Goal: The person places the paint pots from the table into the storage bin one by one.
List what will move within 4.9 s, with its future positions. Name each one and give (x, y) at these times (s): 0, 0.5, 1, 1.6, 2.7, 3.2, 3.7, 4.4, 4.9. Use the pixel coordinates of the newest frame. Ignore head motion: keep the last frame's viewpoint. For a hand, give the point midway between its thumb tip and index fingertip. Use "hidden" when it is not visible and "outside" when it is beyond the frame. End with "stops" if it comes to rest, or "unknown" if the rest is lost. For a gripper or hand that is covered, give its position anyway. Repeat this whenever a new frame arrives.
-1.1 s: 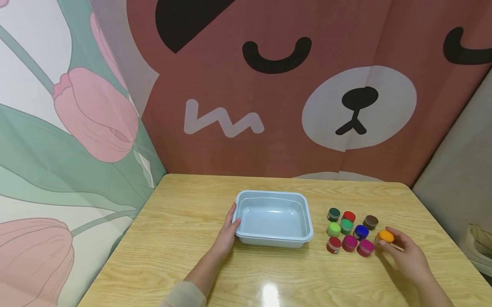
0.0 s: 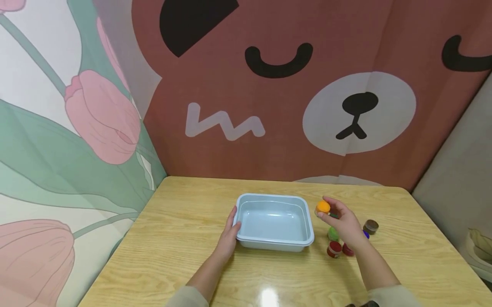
orange paint pot: (323, 209) (291, 204) (268, 206) (253, 209) (251, 215) stops
right hand: (323, 204) (289, 202) (267, 206) (253, 210) (252, 215) (258, 211) (272, 208) (304, 206) (344, 220)

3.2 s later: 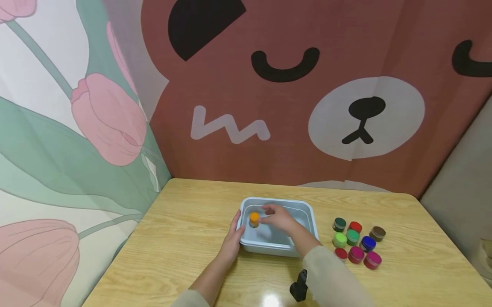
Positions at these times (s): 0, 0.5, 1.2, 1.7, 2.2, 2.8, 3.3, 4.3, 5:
magenta paint pot: (373, 260) (373, 260) (373, 260) (373, 260) (373, 260) (373, 259) (374, 259) (365, 238) (324, 212)
right hand: (262, 215) (276, 212) (309, 210) (350, 227) (373, 244) (373, 253) (373, 253) (365, 234) (324, 209)

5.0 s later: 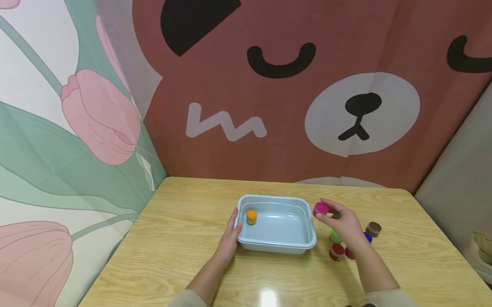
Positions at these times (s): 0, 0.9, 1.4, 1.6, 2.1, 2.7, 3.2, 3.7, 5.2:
magenta paint pot: (321, 210) (278, 204) (269, 205) (265, 207) (263, 214) stops
right hand: (321, 206) (278, 203) (267, 205) (264, 207) (262, 214) (262, 216) (268, 212) (280, 209) (349, 226)

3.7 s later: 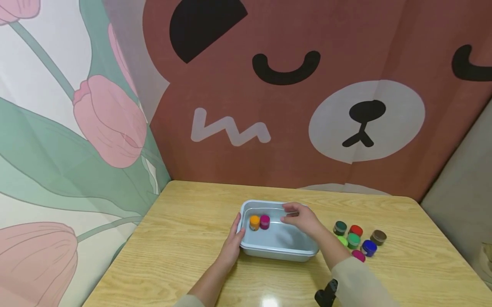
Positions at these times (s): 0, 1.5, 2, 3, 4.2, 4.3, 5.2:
magenta paint pot: (358, 256) (358, 256) (358, 256) (358, 258) (356, 244) (355, 242) (321, 221)
right hand: (283, 214) (353, 233) (361, 246) (357, 252) (357, 240) (355, 238) (320, 218)

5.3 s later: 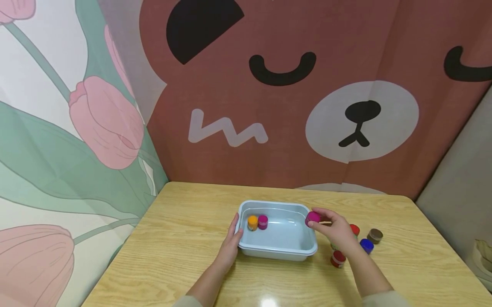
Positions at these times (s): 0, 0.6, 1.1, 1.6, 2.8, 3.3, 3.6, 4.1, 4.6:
magenta paint pot: (312, 219) (288, 212) (279, 212) (274, 216) (273, 221) stops
right hand: (312, 216) (287, 210) (277, 212) (273, 215) (274, 219) (279, 217) (283, 215) (299, 215) (321, 224)

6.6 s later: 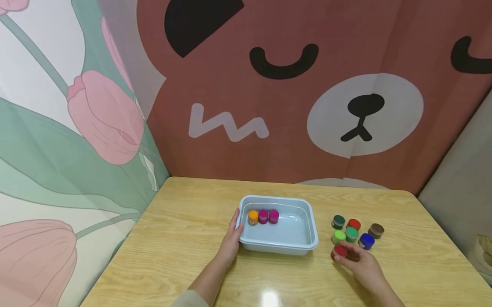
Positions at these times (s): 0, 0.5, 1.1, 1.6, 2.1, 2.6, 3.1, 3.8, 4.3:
dark red paint pot: (339, 252) (337, 242) (320, 218) (298, 210) (286, 207) (286, 212) (285, 217) stops
right hand: (339, 249) (337, 238) (320, 214) (297, 207) (287, 205) (286, 211) (285, 215) (285, 216) (286, 211)

